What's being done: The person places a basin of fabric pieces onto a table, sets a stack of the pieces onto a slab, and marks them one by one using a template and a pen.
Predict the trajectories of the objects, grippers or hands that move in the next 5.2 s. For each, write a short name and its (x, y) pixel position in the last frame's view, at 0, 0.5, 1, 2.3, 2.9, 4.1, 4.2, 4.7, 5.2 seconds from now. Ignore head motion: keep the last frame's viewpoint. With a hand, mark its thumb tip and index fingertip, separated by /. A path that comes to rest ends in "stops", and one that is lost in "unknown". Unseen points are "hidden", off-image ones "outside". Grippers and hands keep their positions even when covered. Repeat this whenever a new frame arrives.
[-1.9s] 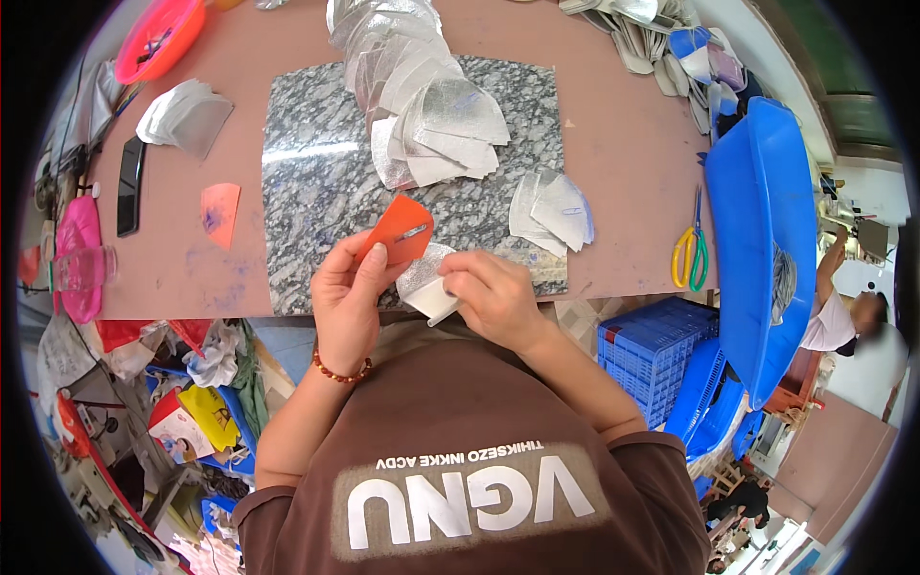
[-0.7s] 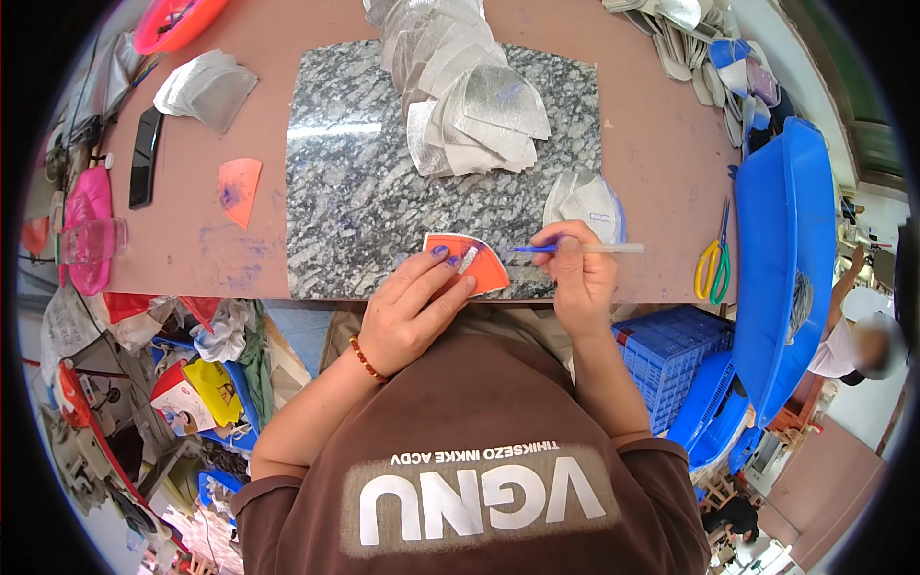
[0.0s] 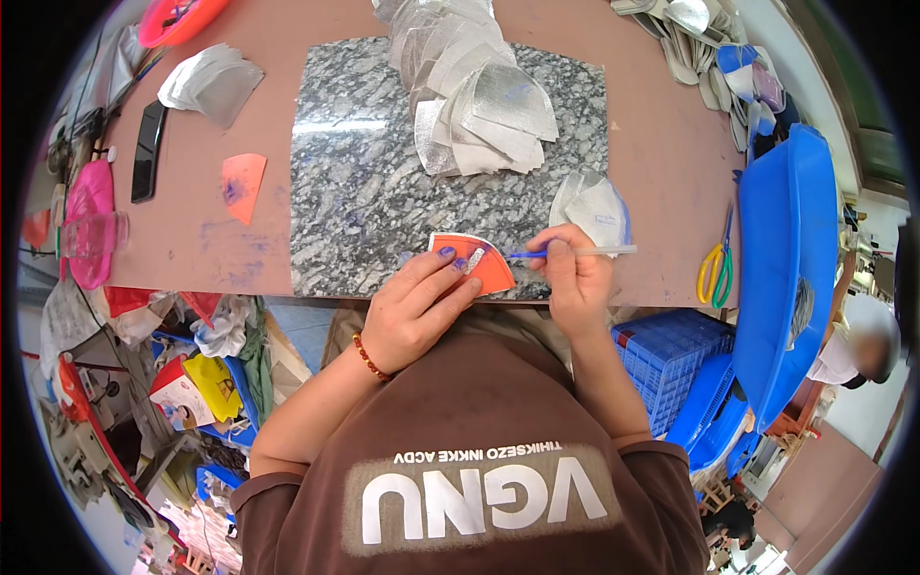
orange slotted template: (474, 263) (473, 264) (464, 261) (406, 204) (463, 278) (463, 259) (463, 257) (408, 296) (444, 219)
blue and clear pen: (572, 252) (537, 251) (516, 271) hidden (658, 201) (520, 267) (508, 289) (539, 278) (569, 268)
silver fabric piece: (463, 236) (463, 236) (463, 236) (459, 270) (599, 217) stops
silver fabric piece: hidden hidden hidden hidden (457, 235) (457, 235) (457, 235) (458, 264) (532, 273)
left hand: (457, 297)/(474, 282) (457, 300)/(475, 282) (456, 301)/(474, 282) (373, 223)/(379, 193) (430, 300)/(444, 287) (463, 295)/(474, 279) (461, 296)/(472, 281) (383, 305)/(390, 294) (423, 236)/(427, 215)
right hand: (547, 238)/(530, 248) (499, 244)/(501, 248) (477, 268)/(487, 261) (464, 298)/(461, 264) (650, 227)/(659, 208) (481, 259)/(489, 252) (465, 282)/(475, 273) (478, 271)/(473, 232) (525, 268)/(536, 262)

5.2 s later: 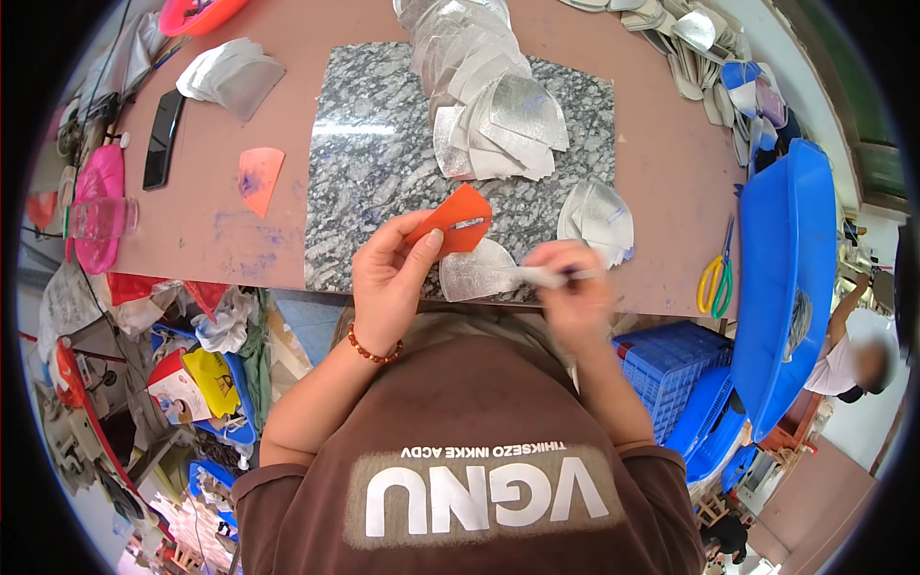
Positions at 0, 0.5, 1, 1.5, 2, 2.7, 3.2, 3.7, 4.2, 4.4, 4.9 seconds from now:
orange slotted template: (456, 221) (482, 264) (478, 264) (483, 265) (392, 229) (483, 266) (477, 264) (481, 294) (441, 228) (453, 232) (480, 267)
blue and clear pen: (575, 273) (613, 228) (538, 256) (558, 235) (486, 302) (634, 253) (533, 260) (506, 243) (581, 262) (611, 271) (589, 258)
silver fabric piece: (540, 276) (595, 215) (604, 228) (604, 228) (604, 228) hidden hidden hidden hidden hidden hidden
silver fabric piece: (477, 272) (477, 272) (477, 272) (477, 272) (473, 267) (604, 220) (607, 229) (607, 229) (607, 229) (607, 229) hidden
silver fabric piece: hidden hidden hidden hidden hidden (472, 243) (472, 243) (472, 243) (470, 278) (560, 279) (597, 227)
left hand: (435, 237)/(439, 218) (464, 299)/(479, 282) (464, 299)/(482, 283) (464, 296)/(480, 280) (369, 251)/(368, 225) (467, 300)/(480, 282) (467, 297)/(480, 279) (455, 314)/(474, 304) (421, 246)/(425, 219) (429, 244)/(431, 222) (463, 307)/(482, 286)
right hand: (533, 272)/(543, 266) (584, 229)/(581, 219) (509, 249)/(507, 251) (510, 241)/(517, 230) (488, 273)/(487, 257) (606, 239)/(596, 238) (496, 251)/(505, 248) (492, 255)/(501, 232) (491, 280)/(489, 259) (576, 274)/(592, 258) (570, 243)/(552, 241)

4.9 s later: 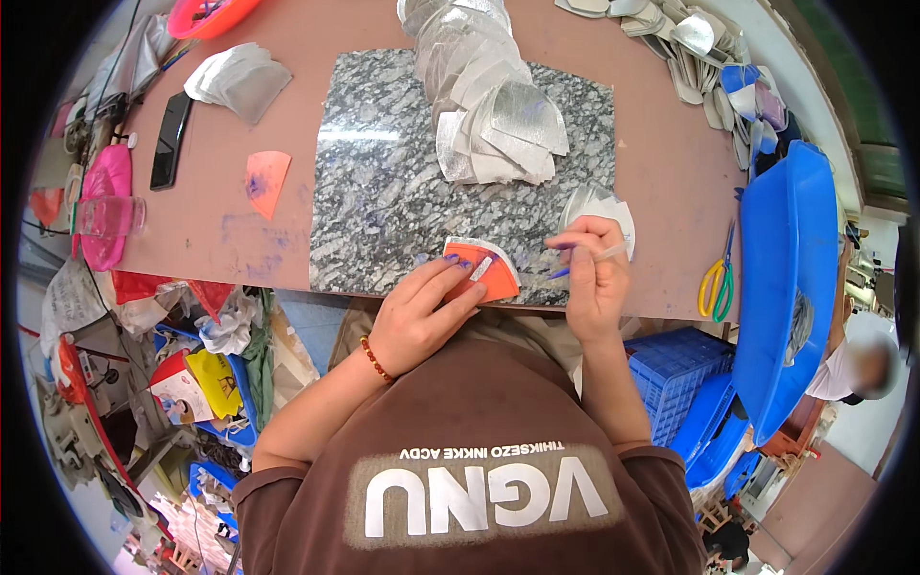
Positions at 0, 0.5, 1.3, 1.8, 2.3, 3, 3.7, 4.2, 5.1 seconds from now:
orange slotted template: (482, 270) (480, 268) (478, 266) (456, 232) (483, 271) (471, 266) (396, 265) (480, 270) (484, 268)
blue and clear pen: (588, 262) (549, 264) (523, 242) (565, 247) (606, 253) (521, 276) (604, 258) (654, 247) (572, 270)
silver fabric piece: (479, 243) (479, 243) (479, 243) (480, 281) (590, 223) (593, 229) (593, 229) hidden hidden
silver fabric piece: hidden hidden hidden hidden (472, 242) (472, 242) (473, 279) (604, 232) (606, 229)
left hand: (465, 310)/(483, 289) (466, 301)/(481, 284) (458, 299)/(476, 282) (429, 241)/(432, 232) (470, 312)/(485, 287) (463, 301)/(480, 282) (380, 277)/(383, 266) (465, 302)/(477, 284) (468, 302)/(483, 288)
right hand: (569, 246)/(552, 245) (520, 257)/(516, 260) (501, 248)/(508, 231) (508, 280)/(504, 273) (580, 247)/(576, 233) (483, 271)/(490, 263) (488, 285)/(490, 272) (624, 227)/(637, 214) (537, 259)/(531, 265)

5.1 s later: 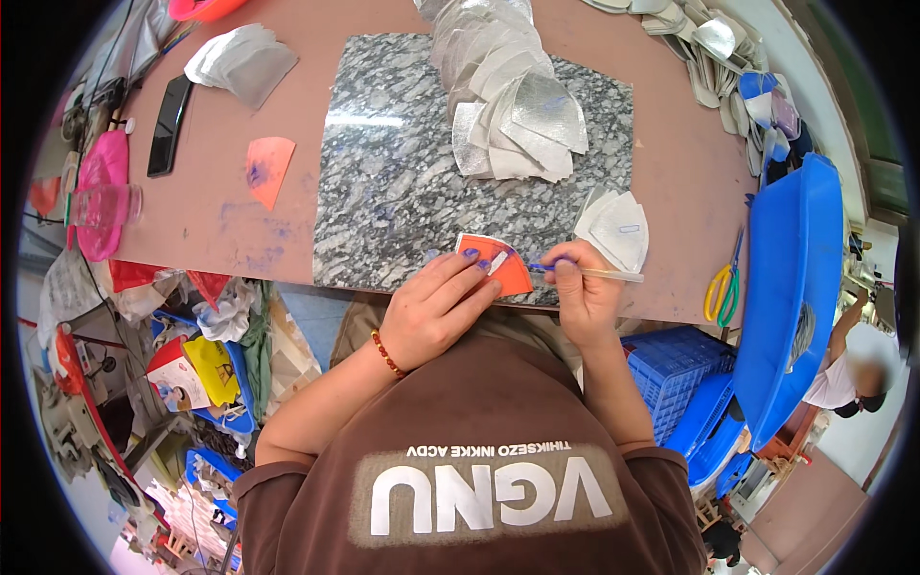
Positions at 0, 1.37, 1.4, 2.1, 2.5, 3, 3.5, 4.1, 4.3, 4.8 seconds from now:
orange slotted template: (496, 264) (405, 252) (408, 249) (492, 264) (490, 264) (493, 263) (406, 236) (493, 266) stops
blue and clear pen: (586, 272) (502, 268) (504, 270) (648, 233) (546, 257) (553, 245) (497, 260) (654, 237) (597, 249) (559, 257)
silver fabric piece: (487, 237) (485, 264) (485, 264) (616, 231) (625, 231) (625, 231) (625, 231) hidden hidden hidden
silver fabric piece: hidden hidden hidden hidden (483, 237) (483, 237) (483, 258) (618, 232) (626, 231) (626, 231)
left hand: (478, 299)/(495, 285) (395, 279)/(396, 259) (393, 271)/(392, 249) (480, 295)/(490, 279) (475, 298)/(490, 278) (475, 300)/(489, 282) (387, 261)/(384, 232) (473, 302)/(492, 286) (473, 299)/(489, 283) (474, 297)/(493, 277)
right hand: (552, 259)/(545, 264) (496, 282)/(504, 258) (496, 284)/(503, 260) (626, 229)/(628, 211) (516, 251)/(517, 251) (519, 241)/(530, 233) (494, 272)/(504, 254) (633, 229)/(638, 217) (569, 244)/(564, 238) (529, 249)/(530, 254)

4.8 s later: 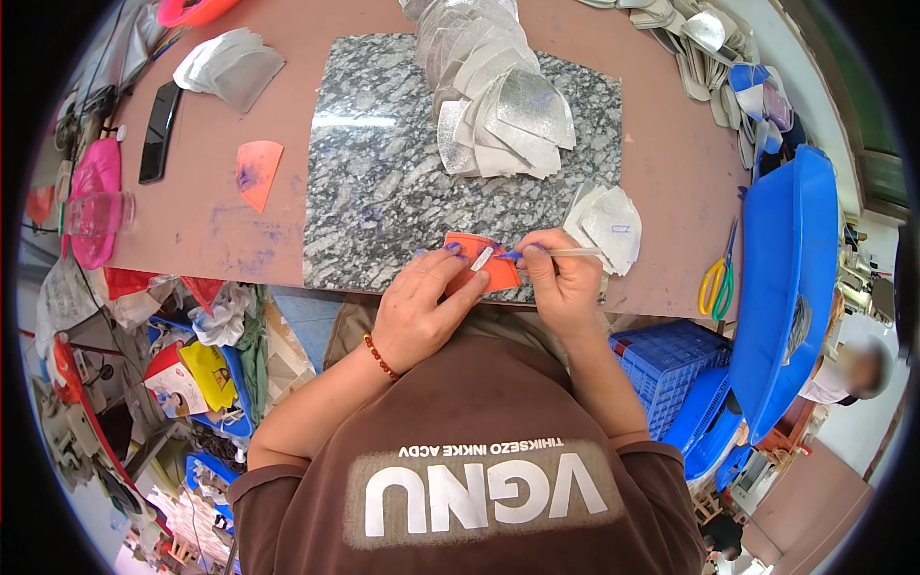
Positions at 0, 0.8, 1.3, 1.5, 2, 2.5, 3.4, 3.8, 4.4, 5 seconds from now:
orange slotted template: (482, 262) (481, 289) (395, 197) (388, 205) stops
blue and clear pen: (549, 253) (516, 235) (629, 234) (634, 212) (631, 157) hidden hidden hidden hidden hidden
silver fabric piece: (470, 234) (470, 234) (606, 227) (596, 234) hidden hidden hidden hidden hidden hidden
loose stack of silver fabric pieces: (602, 227) (602, 227) (602, 227) (591, 229) (571, 181) (496, 114) (518, 92) stops
thick stack of silver fabric pieces: (237, 72) (237, 72) (237, 72) (237, 72) (237, 72) (237, 72) (241, 67) (255, 62) (477, 257) (488, 245)
left hand: (464, 295)/(483, 275) (453, 309)/(471, 291) (435, 274)/(435, 235) (620, 554)/(664, 492) outside/(683, 567) outside (252, 71)/(227, 52) (272, 82)/(229, 49) (466, 291)/(461, 179) (497, 293)/(453, 179)
right hand: (519, 246)/(520, 250) (498, 248)/(511, 228) (592, 233)/(615, 215) (598, 235)/(619, 217) (587, 191)/(604, 153) (479, 168)/(498, 86) (505, 186)/(532, 135) (521, 162)/(544, 131) (502, 278)/(552, 203) (475, 301)/(528, 207)

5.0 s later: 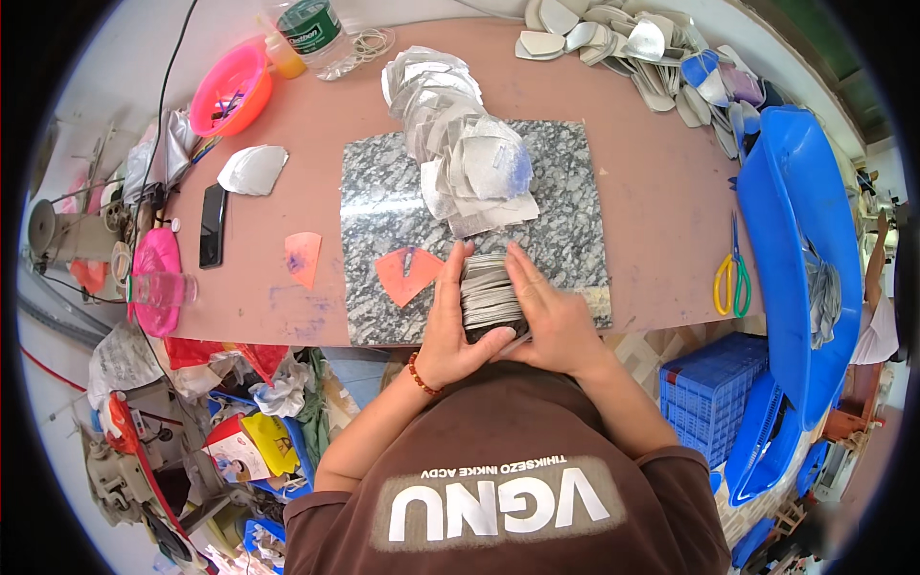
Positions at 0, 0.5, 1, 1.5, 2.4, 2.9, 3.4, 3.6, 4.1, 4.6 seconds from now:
orange slotted template: (407, 273) (407, 273) (407, 273) (411, 269) (497, 307) (495, 305) (485, 300) (494, 304) (420, 327) (433, 291)
blue and clear pen: hidden hidden hidden hidden (605, 283) (578, 281) (525, 324) (548, 285) (505, 315) (531, 328)
thick stack of silver fabric pieces: (490, 292) (490, 297) (495, 298) (492, 313) (484, 285) stops
silver fabric piece: hidden hidden hidden hidden (483, 280) (483, 280) (483, 280) (483, 280) (488, 309) (497, 327)
left hand: (508, 332)/(453, 244) (509, 326)/(460, 249) (477, 290)/(480, 245) (433, 322)/(405, 265) (489, 345)/(500, 325) (489, 338)/(499, 320) (490, 341)/(498, 323) (491, 342)/(498, 322) (410, 343)/(402, 338) (418, 309)/(415, 298)
right hand: (492, 343)/(517, 254) (497, 332)/(510, 257) (494, 327)/(507, 264) (496, 333)/(508, 269) (569, 271)/(570, 257) (587, 269)/(560, 281) (489, 323)/(499, 312) (510, 286)/(522, 277) (512, 321)/(501, 292) (519, 321)/(518, 311)

